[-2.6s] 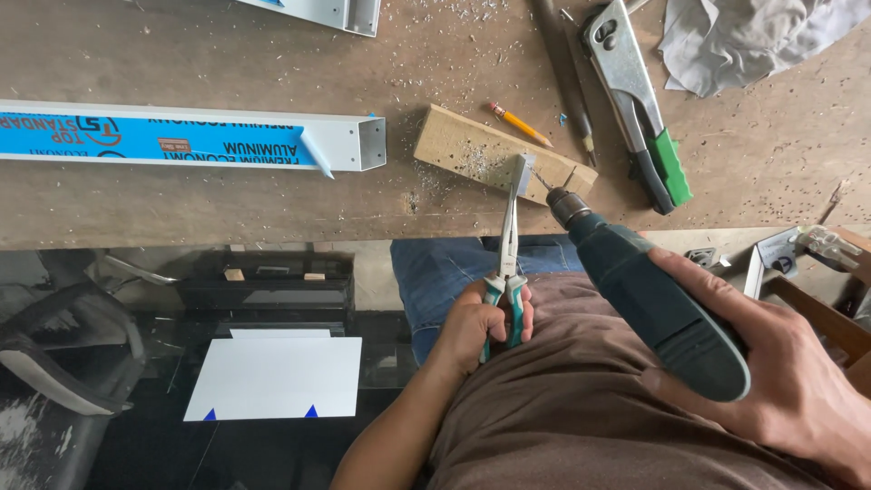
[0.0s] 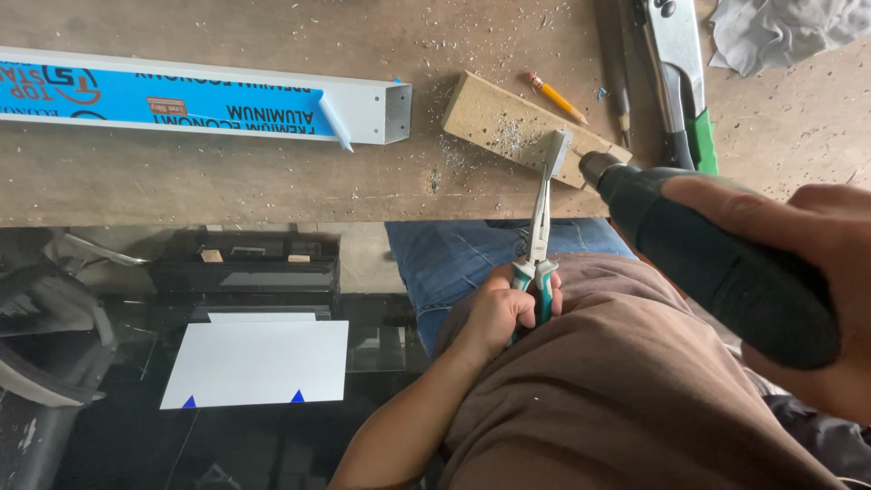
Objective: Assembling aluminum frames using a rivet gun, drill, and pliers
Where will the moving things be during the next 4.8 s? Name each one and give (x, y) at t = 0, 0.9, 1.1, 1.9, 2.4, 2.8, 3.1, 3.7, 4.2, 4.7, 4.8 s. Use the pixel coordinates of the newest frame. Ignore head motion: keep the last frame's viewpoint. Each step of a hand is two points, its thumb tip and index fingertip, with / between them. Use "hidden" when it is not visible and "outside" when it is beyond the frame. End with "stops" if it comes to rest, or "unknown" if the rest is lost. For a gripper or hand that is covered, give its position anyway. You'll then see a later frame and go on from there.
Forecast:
dark teal electric drill: (708, 259) (708, 257) (668, 266) (714, 259) (800, 268) (734, 290) (726, 295) (711, 298) (711, 297) (673, 307) (669, 307)
right hand: (750, 348)/(673, 188) (751, 337)/(672, 191) (670, 348)/(635, 201) (727, 318)/(684, 213) (821, 374)/(765, 229) (758, 367)/(729, 236) (748, 369)/(721, 244) (730, 364)/(700, 245) (727, 365)/(700, 244) (687, 391)/(652, 237) (676, 387)/(644, 237)

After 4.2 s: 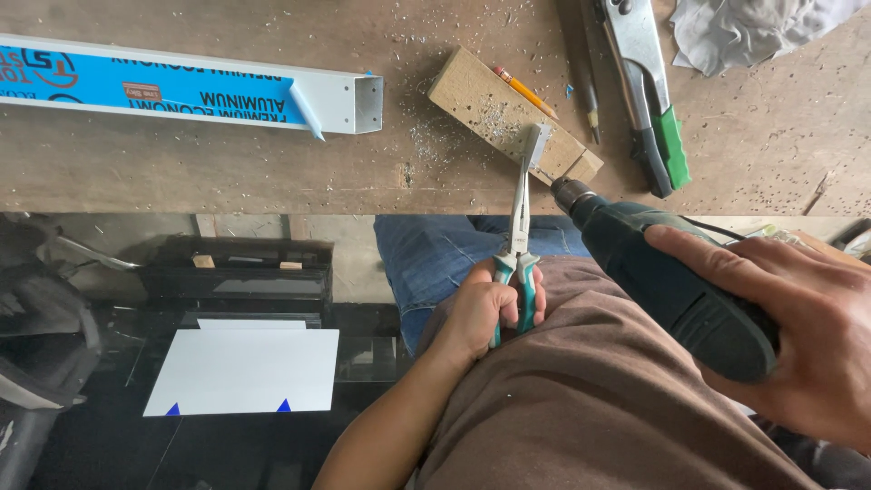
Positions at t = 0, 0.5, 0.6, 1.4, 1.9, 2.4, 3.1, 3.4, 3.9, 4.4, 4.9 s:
dark teal electric drill: (670, 279) (637, 295) (631, 295) (634, 293) (627, 295) (648, 283) (635, 276) (649, 251) (773, 278) outside (847, 135)
teal-handled needle-nose pliers: (519, 249) (516, 249) (516, 248) (517, 246) (515, 246) (516, 247) (516, 246) (521, 246) (519, 248) (505, 237) (487, 121)
small aluminum angle bracket: (538, 144) (535, 145) (535, 146) (541, 146) (541, 147) (542, 146) (538, 142) (539, 140) (532, 136) (567, 141) (604, 30)
left hand: (513, 316)/(538, 288) (510, 314)/(532, 286) (511, 315)/(534, 283) (511, 318)/(537, 288) (509, 317)/(534, 287) (511, 317)/(537, 288) (513, 315)/(538, 288) (520, 316)/(541, 287) (507, 313)/(531, 279) (471, 294)/(498, 271) (451, 176)/(463, 162)
right hand: (688, 348)/(656, 226) (651, 377)/(615, 222) (640, 372)/(607, 222) (639, 355)/(601, 220) (627, 374)/(590, 229) (665, 341)/(607, 205) (652, 352)/(604, 211) (688, 335)/(620, 190) (831, 395)/(793, 226) (841, 172)/outside (675, 169)/(758, 78)

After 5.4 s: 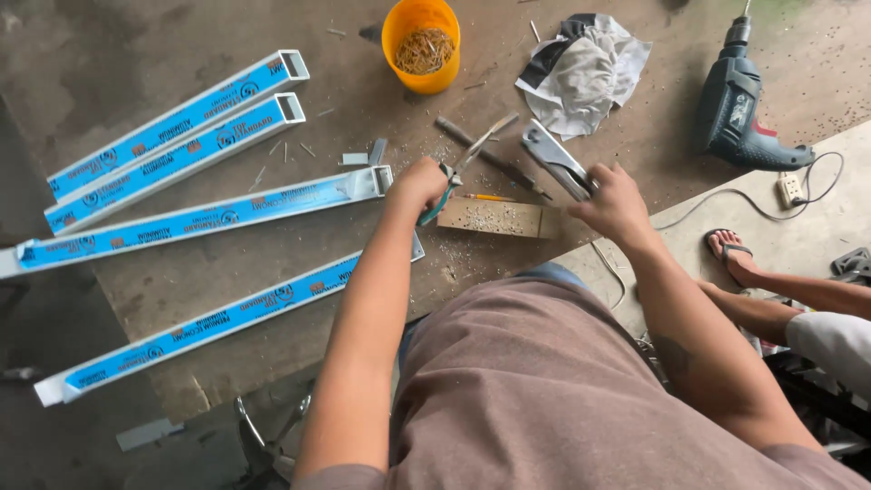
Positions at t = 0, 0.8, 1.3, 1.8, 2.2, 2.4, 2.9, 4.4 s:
teal-handled needle-nose pliers: (455, 173) (435, 152) stops
hand rivet gun with green grip: (561, 163) (370, 227) (237, 476) (343, 286) (342, 295) (323, 310) (310, 321) (687, 272)
blind rivet: hidden hidden hidden (405, 50) (337, 146) (298, 187) (238, 283) hidden
left hand: (439, 192)/(446, 206) (416, 284)/(414, 249) outside (374, 382)/(375, 341) (355, 397)/(358, 371) (338, 402)/(339, 382) (321, 410)/(321, 391) (534, 117)/(553, 122)
right hand: (567, 211)/(588, 182) (446, 158)/(451, 133) (425, 63)/(429, 64) (410, 37)/(403, 46) (335, 92)/(349, 103) (294, 142)/(319, 157) (246, 261)/(252, 259) (660, 300)/(654, 261)

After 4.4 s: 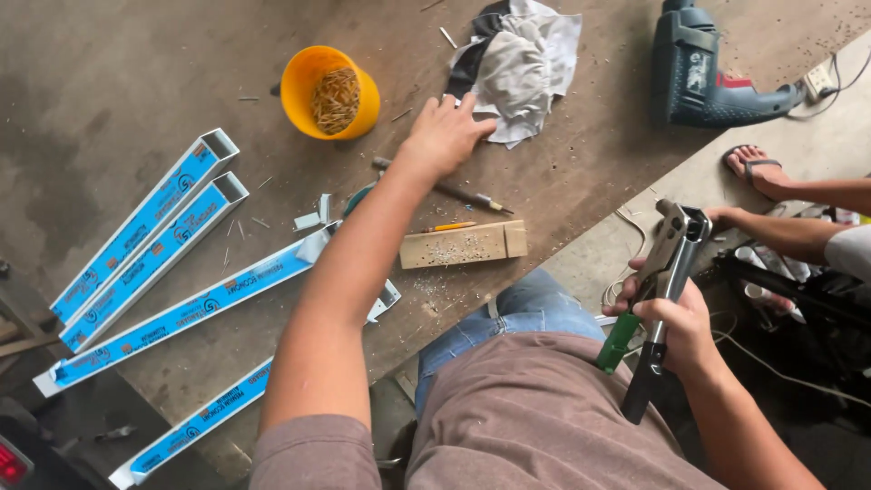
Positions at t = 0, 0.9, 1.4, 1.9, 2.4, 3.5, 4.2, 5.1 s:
small aluminum angle bracket: hidden (476, 148) (426, 225) hidden hidden hidden hidden hidden
hand rivet gun with green grip: (664, 279) (578, 357) (643, 341) (540, 372) (446, 348) (428, 348) (407, 347) (404, 345)
blind rivet: hidden hidden hidden hidden hidden (405, 288) (387, 303) (385, 302)
left hand: (469, 132)/(493, 128) (476, 159)/(462, 159) (413, 227)/(408, 219) (370, 288)/(372, 294) (369, 283)/(373, 294) (368, 290)/(380, 283) (359, 285)/(364, 298) (359, 284)/(364, 297)
right hand: (641, 312)/(631, 265) (549, 389)/(557, 334) (614, 376)/(616, 321) (524, 409)/(521, 361) (437, 379)/(432, 334) (416, 381)/(412, 340) (396, 385)/(393, 348) (389, 382)/(393, 348)

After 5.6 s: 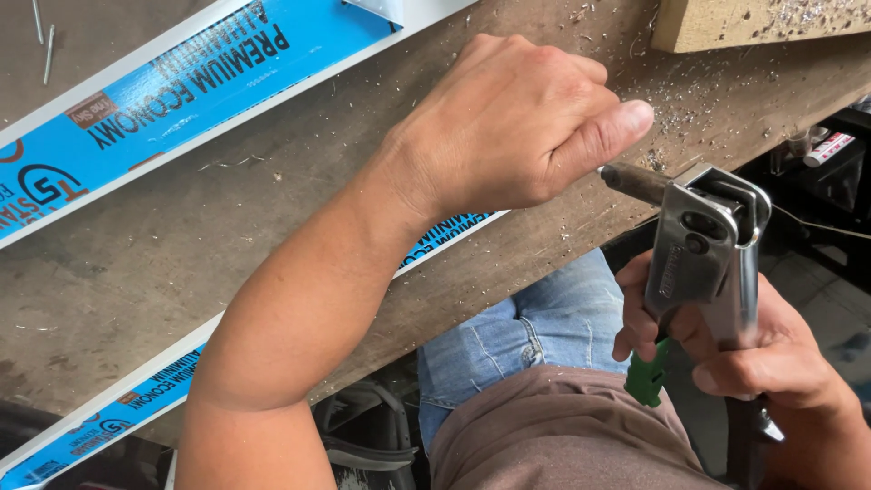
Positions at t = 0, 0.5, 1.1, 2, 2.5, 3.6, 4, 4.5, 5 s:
hand rivet gun with green grip: (708, 272) (710, 276) (685, 281) (690, 276) (677, 267) (666, 273) (662, 268) (638, 291) (613, 301)
left hand: (640, 116)/(564, 159) (645, 113)/(561, 156) (635, 91)/(605, 96) (623, 94)/(591, 105) (636, 96)/(595, 102) (642, 114)/(568, 148) (647, 101)/(551, 159) (642, 84)/(531, 151) (648, 79)/(538, 137)
right hand: (707, 379)/(630, 278) (709, 383)/(628, 281) (661, 373)/(631, 255) (694, 357)/(657, 296) (694, 350)/(683, 250) (667, 351)/(682, 326) (697, 341)/(662, 243) (686, 364)/(640, 241) (603, 379)/(599, 241)

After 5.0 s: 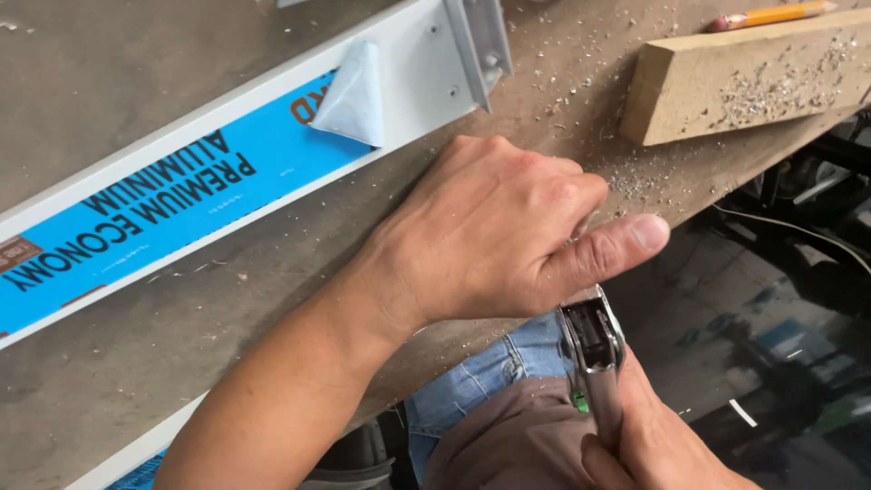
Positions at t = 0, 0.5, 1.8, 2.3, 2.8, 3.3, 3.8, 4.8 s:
hand rivet gun with green grip: (596, 361) (658, 327) (663, 287) (670, 289) (647, 319) (649, 311) (650, 292) (654, 315)
left hand: (653, 233)/(532, 245) (627, 250)/(511, 267) (628, 253)/(557, 235) (649, 258)/(578, 206) (648, 251)/(536, 250) (654, 247)/(534, 248) (655, 245)/(540, 243) (651, 241)/(552, 232)
right hand: (594, 439)/(578, 300) (687, 375)/(633, 282) (612, 325)/(634, 273) (678, 359)/(672, 353) (664, 415)/(613, 325) (600, 334)/(657, 361) (603, 325)/(650, 332) (616, 361)/(621, 345)

